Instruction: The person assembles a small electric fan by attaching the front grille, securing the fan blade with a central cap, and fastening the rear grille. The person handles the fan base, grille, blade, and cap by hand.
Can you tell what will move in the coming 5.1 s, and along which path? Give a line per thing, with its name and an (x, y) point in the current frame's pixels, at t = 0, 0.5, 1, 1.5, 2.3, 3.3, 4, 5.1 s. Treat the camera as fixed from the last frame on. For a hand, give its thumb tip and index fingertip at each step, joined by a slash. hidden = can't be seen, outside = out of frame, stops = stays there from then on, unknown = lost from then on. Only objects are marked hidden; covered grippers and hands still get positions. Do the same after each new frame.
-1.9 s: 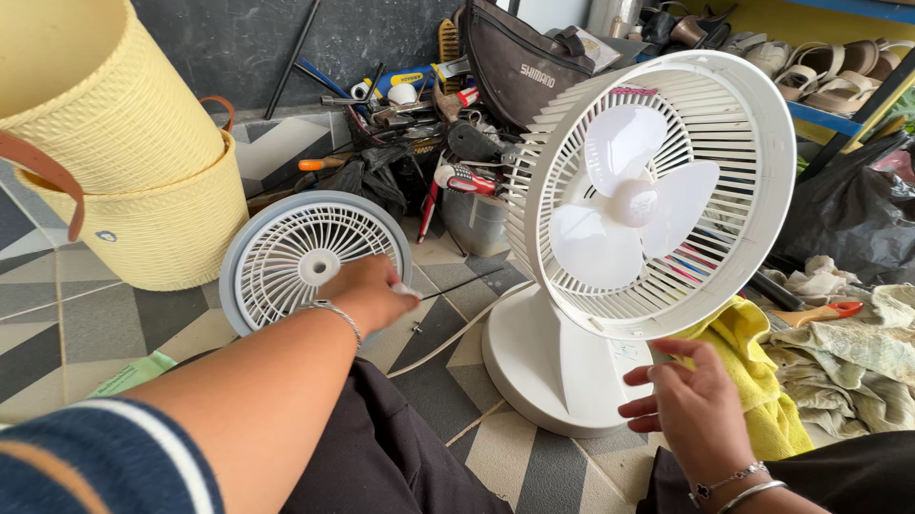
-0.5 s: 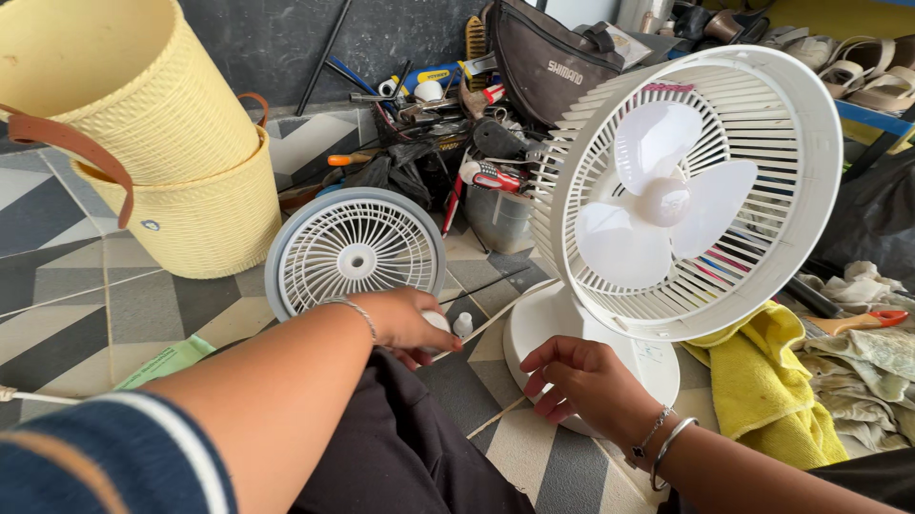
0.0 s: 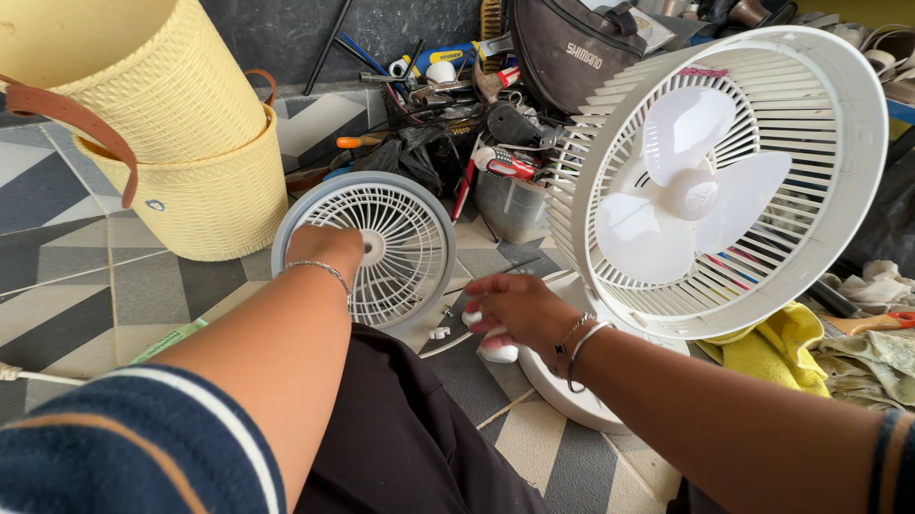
gray spoked grille ring: (365, 250) (387, 241) (421, 113) (460, 58) outside (739, 13) (755, 34) outside
white round slotted grille: (369, 248) (374, 238) (393, 150) (356, 222) (317, 254) (333, 202) (332, 264) (452, 299)
white round cap: (497, 348) (495, 388) stops
left hand: (349, 242)/(340, 244) (297, 206)/(289, 252) (255, 182)/(359, 188) (320, 209)/(379, 190) (253, 254)/(304, 256) (312, 161)/(304, 140) (410, 314)/(420, 290) outside
right hand: (483, 307)/(468, 297) (429, 249)/(428, 246) (483, 79)/(446, 79) outside outside outside/(868, 52) outside/(855, 81) outside

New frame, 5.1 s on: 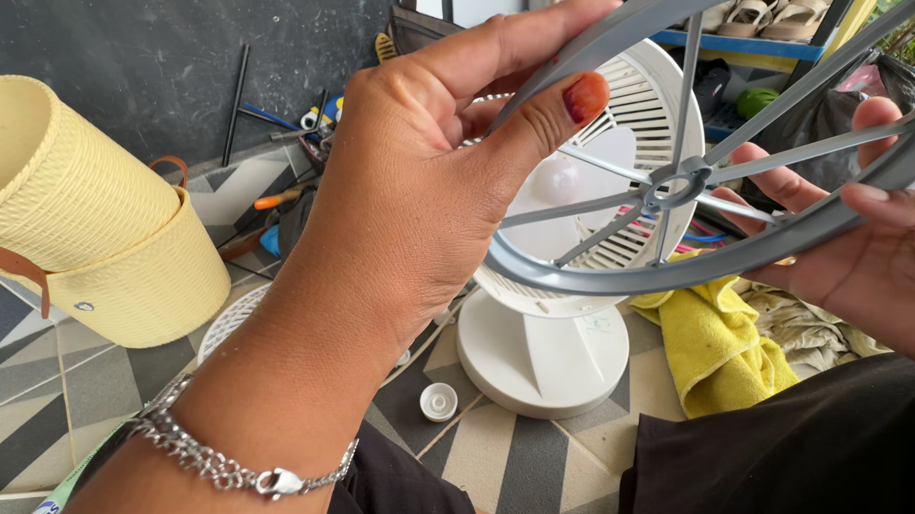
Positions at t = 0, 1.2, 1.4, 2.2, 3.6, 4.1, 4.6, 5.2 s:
gray spoked grille ring: (678, 181) (640, 190) (611, 159) (737, 139) (600, 172) (582, 180) (583, 184) (572, 185)
white electric fan body: (565, 214) (565, 214) (565, 214) (542, 215) (554, 216) stops
left hand: (609, 102)/(615, 3) (579, 150)/(575, 84) (489, 116)/(471, 89) (487, 229)/(430, 246) (476, 295)/(412, 242) (466, 224)/(434, 203) (473, 207)/(446, 192) (463, 205)/(441, 204)
right hand: (819, 190)/(857, 125) (771, 180)/(759, 163) (741, 144)/(737, 130) (712, 206)/(696, 214) (731, 174)/(761, 156) (699, 187)/(722, 157) (698, 183)/(721, 148) (673, 179)/(700, 147)

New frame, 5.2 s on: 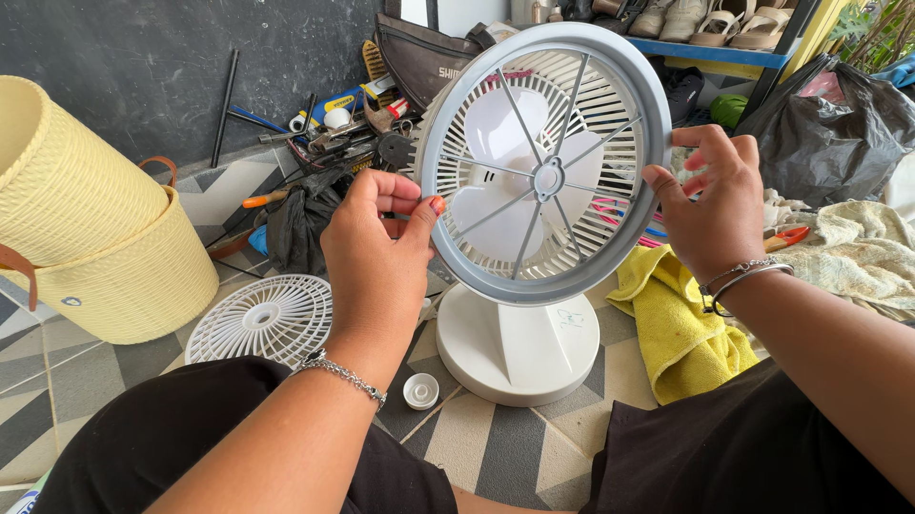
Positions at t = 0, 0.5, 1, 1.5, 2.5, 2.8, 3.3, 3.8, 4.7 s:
left hand: (442, 197)/(422, 196) (448, 203)/(419, 192) (453, 153)/(420, 108) (522, 53)/(461, 54) (495, 112)/(504, 55) (489, 121)/(497, 64) (514, 86)/(507, 25) (503, 81)/(509, 34) (590, 81)/(566, 77)
right hand: (647, 174)/(671, 143) (637, 188)/(675, 148) (622, 68)/(648, 43) (636, 79)/(644, 65) (644, 126)/(671, 100) (666, 129)/(679, 120) (658, 108)/(675, 98) (650, 112)/(667, 103) (654, 123)/(661, 109)

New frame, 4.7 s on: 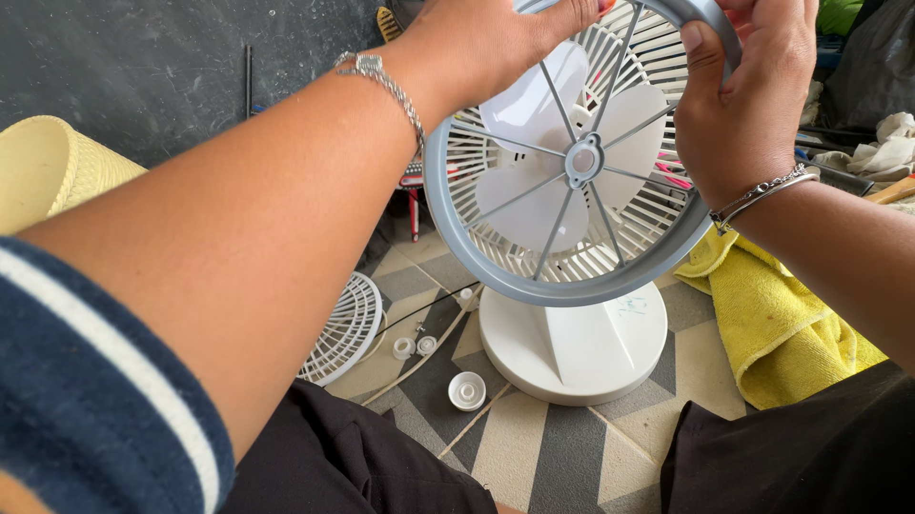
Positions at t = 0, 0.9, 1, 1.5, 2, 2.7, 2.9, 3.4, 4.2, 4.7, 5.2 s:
gray spoked grille ring: (583, 160) (582, 160) (577, 159) (580, 165) (585, 167) (583, 151) (570, 137) (604, 117) (654, 115) (602, 96) outside
white electric fan body: (575, 197) (575, 198) (571, 196) (574, 197) (578, 198) (550, 200) stops
left hand: (612, 16)/(581, 14) (584, 18)/outside (575, 21)/outside (580, 21)/outside (590, 19)/outside (443, 177)/(406, 110) (433, 100)/(404, 18) (494, 30)/outside (530, 165)/(460, 157) (471, 69)/(421, 99) outside
right hand: (713, 52)/(722, 31) (699, 47)/(726, 8) (697, 43)/(713, 39) (712, 85)/(676, 118) (710, 97)/(686, 132) (717, 120)/(758, 91) (704, 123)/(750, 113) (722, 125)/(785, 88) (706, 171)/(746, 130) (725, 123)/(736, 110) (878, 47)/(824, 106)

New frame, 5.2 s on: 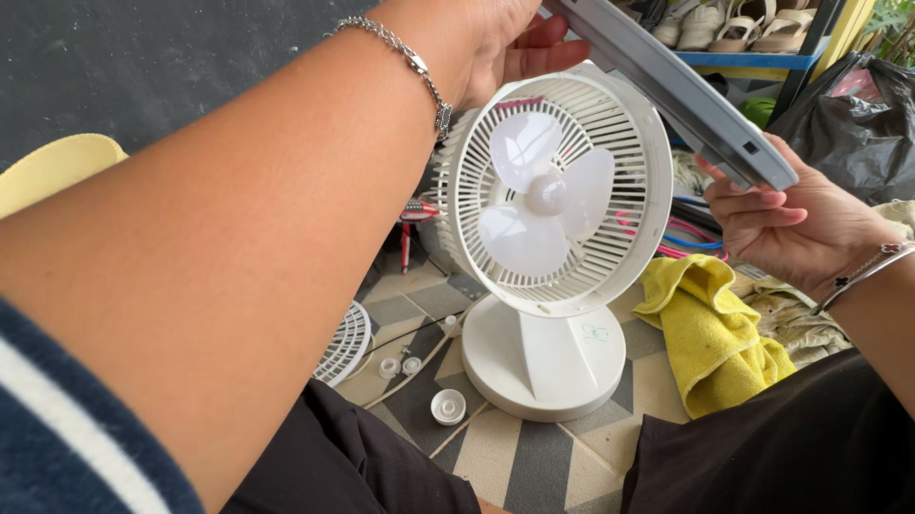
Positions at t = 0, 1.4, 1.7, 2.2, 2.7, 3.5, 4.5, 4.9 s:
gray spoked grille ring: (672, 89) (551, 185) (543, 187) (518, 191) (522, 192) (534, 204) (529, 185) (528, 192)
white electric fan body: (548, 221) (548, 221) (533, 218) (521, 222) stops
left hand: outside/(561, 19) (454, 219)/(427, 170) (443, 223)/(412, 184) (411, 220)/(395, 191) (414, 216)/(399, 186) (430, 215)/(412, 183) (421, 202)/(400, 124) (431, 223)/(396, 149)
right hand: (744, 130)/(714, 165) (638, 178)/(649, 135) (634, 181)/(642, 143) (630, 179)/(623, 147) (626, 187)/(635, 161) (617, 115)/(594, 89) (642, 163)/(655, 139) (645, 163)/(652, 122)

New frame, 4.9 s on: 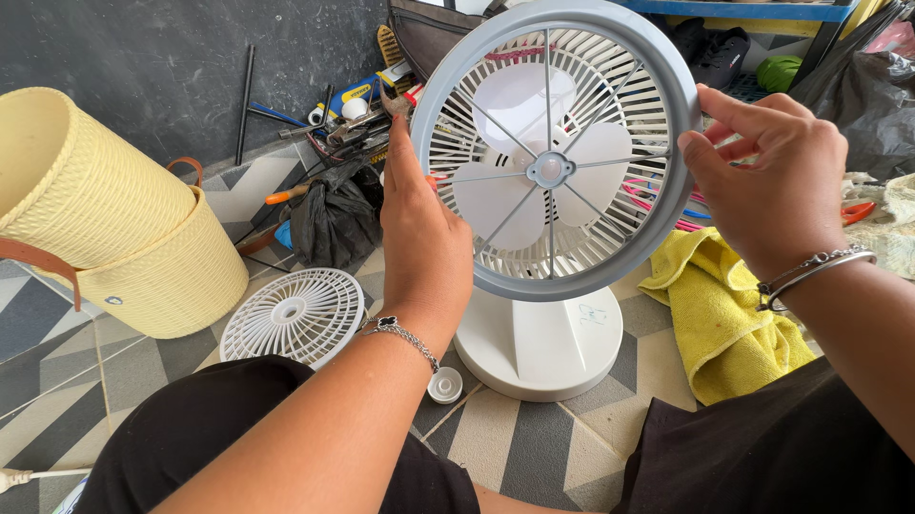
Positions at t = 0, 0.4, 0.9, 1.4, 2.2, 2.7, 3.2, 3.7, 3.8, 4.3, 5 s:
left hand: (437, 200)/(399, 113) (431, 190)/(406, 118) (440, 206)/(407, 113) (442, 199)/(410, 106) (604, 3)/(568, 2) (602, 33)/(547, 36) (598, 15)/(539, 35) (601, 24)/(546, 39) (602, 25)/(544, 42) (600, 28)/(545, 45) (569, 21)/(546, 18)
right hand: (687, 139)/(700, 90) (684, 145)/(698, 99) (670, 147)/(693, 93) (691, 132)/(701, 86) (695, 158)/(710, 89) (699, 175)/(716, 96) (719, 109)/(655, 120) (712, 117)/(667, 118) stops

